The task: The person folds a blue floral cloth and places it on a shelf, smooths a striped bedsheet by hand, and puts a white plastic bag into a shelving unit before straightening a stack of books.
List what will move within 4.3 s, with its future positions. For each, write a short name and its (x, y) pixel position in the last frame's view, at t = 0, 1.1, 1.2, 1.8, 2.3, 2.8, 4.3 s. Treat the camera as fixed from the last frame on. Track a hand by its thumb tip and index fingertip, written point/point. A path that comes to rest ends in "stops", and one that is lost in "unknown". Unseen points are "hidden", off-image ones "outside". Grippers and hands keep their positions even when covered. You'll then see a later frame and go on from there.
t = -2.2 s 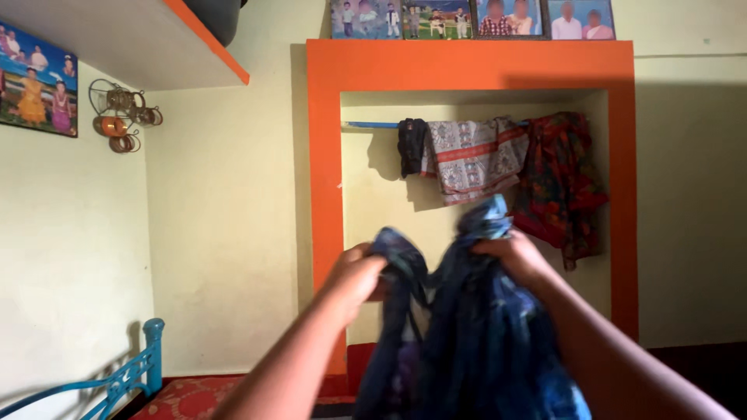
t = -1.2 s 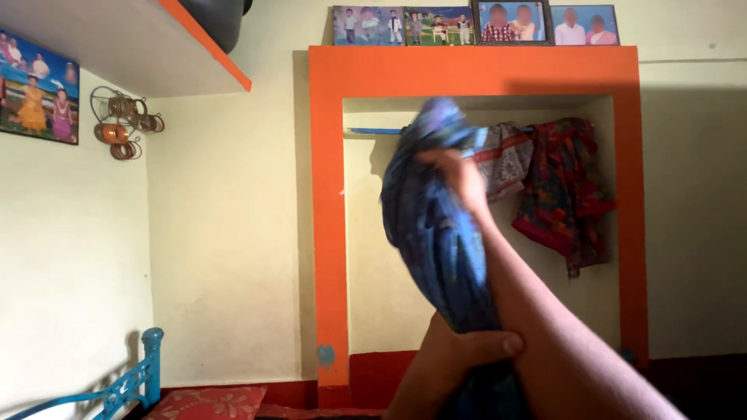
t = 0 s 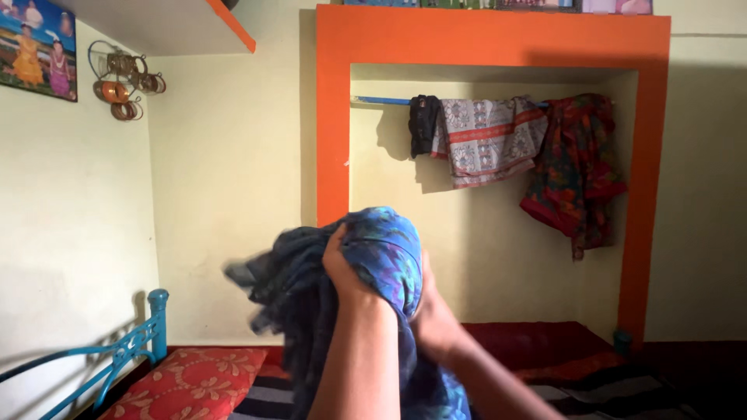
blue floral cloth: (362, 268) (428, 353) (378, 328) (374, 287) (428, 335) (418, 337) (408, 299)
left hand: (346, 221)/(364, 218) (457, 320)/(397, 253) (441, 283)/(393, 266) (348, 254)/(375, 262) (386, 220)/(317, 231) (391, 269)/(363, 265) (360, 305)/(394, 300)
right hand: (381, 308)/(421, 245) (399, 236)/(398, 210) (394, 242)/(395, 210) (378, 322)/(421, 259) (434, 261)/(451, 229) (390, 255)/(391, 215) (437, 322)/(458, 301)

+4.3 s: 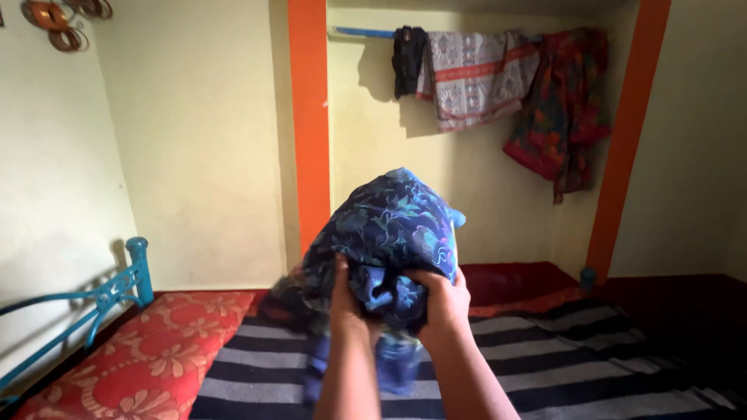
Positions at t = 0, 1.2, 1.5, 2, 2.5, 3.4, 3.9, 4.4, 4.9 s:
blue floral cloth: (383, 251) (370, 294) (362, 302) (364, 320) (252, 379) outside outside outside outside
left hand: (333, 258)/(370, 253) (325, 269)/(348, 254) (315, 266)/(337, 249) (316, 292)/(336, 271) (179, 366)/(220, 330) outside outside outside outside
right hand: (411, 273)/(435, 251) (429, 293)/(392, 276) (419, 295)/(384, 281) (443, 310)/(399, 295) (358, 368)/(303, 342) outside outside outside outside

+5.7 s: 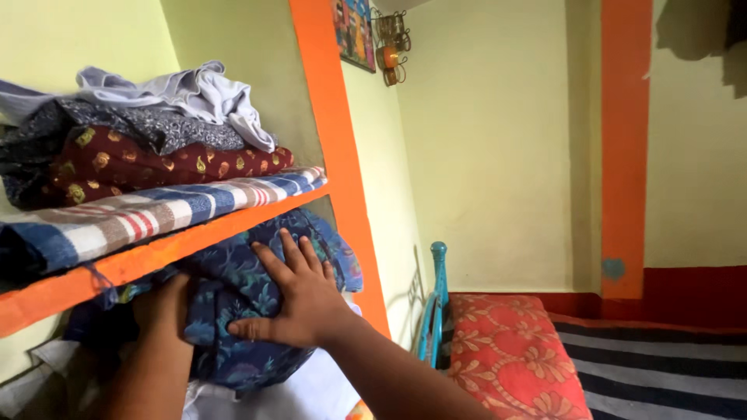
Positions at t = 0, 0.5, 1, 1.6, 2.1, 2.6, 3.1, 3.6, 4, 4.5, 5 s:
blue floral cloth: (239, 297) (248, 326) (228, 286) (244, 283) (243, 280) (237, 267) (241, 301) (241, 305) (235, 291) (228, 287) (209, 275)
left hand: (201, 257)/(172, 255) (233, 254)/(215, 247) (232, 246)/(224, 236) (221, 241)/(216, 238) (219, 247)/(213, 244) (219, 261)/(207, 263) (225, 256)/(208, 257) (236, 270)/(214, 277) (214, 232)/(189, 233) (225, 211)/(211, 194) (367, 261)/(342, 247)
right hand: (236, 331)/(261, 245) (231, 294)/(242, 244) (238, 291)/(258, 243) (259, 409)/(257, 370) outside (241, 340)/(226, 317) (248, 266)/(257, 254) (255, 276)/(265, 264) (254, 267)/(267, 235) (253, 263)/(273, 222) (376, 267)/(394, 234)

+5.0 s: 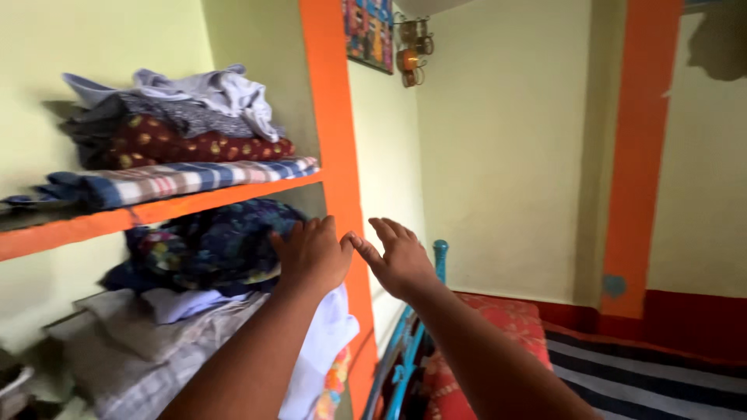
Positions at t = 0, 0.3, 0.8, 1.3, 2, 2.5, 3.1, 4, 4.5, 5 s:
black and grey striped bedsheet: (648, 379) (648, 379) (648, 379) (648, 379) (648, 379) (648, 379) (648, 379) outside outside outside
left hand: (349, 239)/(332, 226) (414, 274)/(386, 258) (535, 334)/(480, 293) outside/(566, 412) unknown
right hand: (353, 243)/(376, 220) (423, 271)/(441, 249) (526, 316)/(542, 277) outside/(700, 408) unknown

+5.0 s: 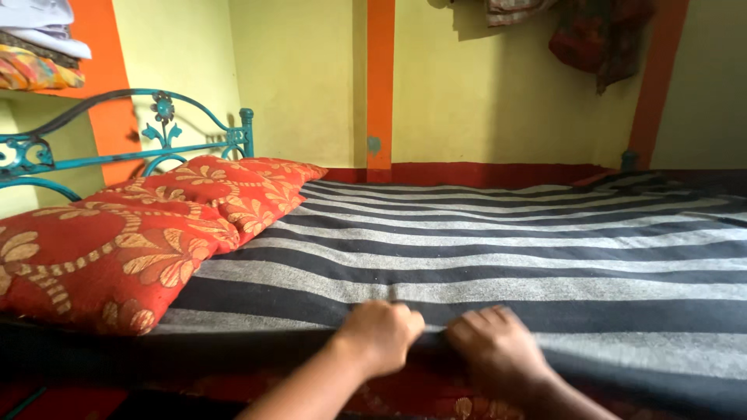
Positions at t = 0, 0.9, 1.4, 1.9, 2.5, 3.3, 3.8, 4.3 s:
black and grey striped bedsheet: (449, 262) (453, 272) (415, 261) (426, 242) (417, 207) (414, 200) (423, 210) (428, 214)
left hand: (400, 341)/(405, 333) (346, 296)/(345, 297) (363, 298)/(336, 303) (390, 305)/(353, 309) (369, 243)/(372, 244) (365, 240)/(368, 241) (371, 224)/(373, 227) (376, 216)/(368, 215)
right hand: (463, 355)/(453, 331) (364, 329)/(357, 320) (533, 281)/(540, 272) (419, 306)/(426, 289) (416, 255)/(413, 247) (407, 249)/(409, 246) (417, 235)/(421, 237) (418, 220)/(417, 221)

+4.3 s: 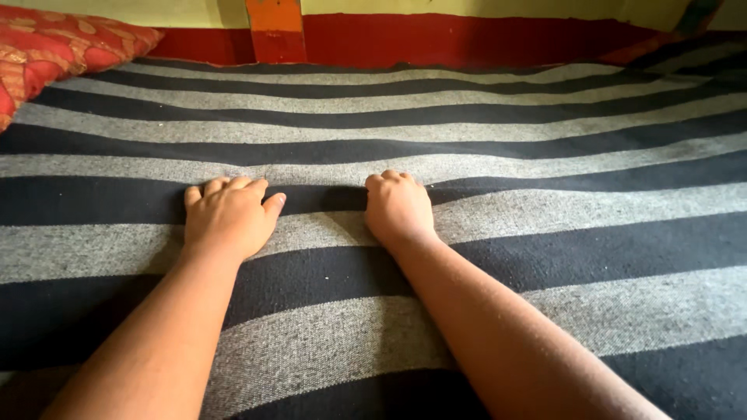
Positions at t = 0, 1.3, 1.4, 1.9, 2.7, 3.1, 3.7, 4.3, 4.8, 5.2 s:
black and grey striped bedsheet: (409, 222) (397, 214) (398, 215) (398, 232) (449, 295) (458, 300) (481, 338) outside hidden hidden
left hand: (278, 194)/(262, 186) (284, 195)/(257, 181) (280, 191)/(250, 178) (270, 249)/(244, 214) (204, 337)/(235, 291) (254, 329)/(244, 281) (281, 391)/(239, 314) outside unknown
right hand: (376, 194)/(375, 193) (341, 197)/(350, 194) (342, 198)/(350, 197) (334, 241)/(342, 240) (359, 317)/(369, 303) (359, 360)/(362, 331) (375, 404)/(378, 375) outside unknown

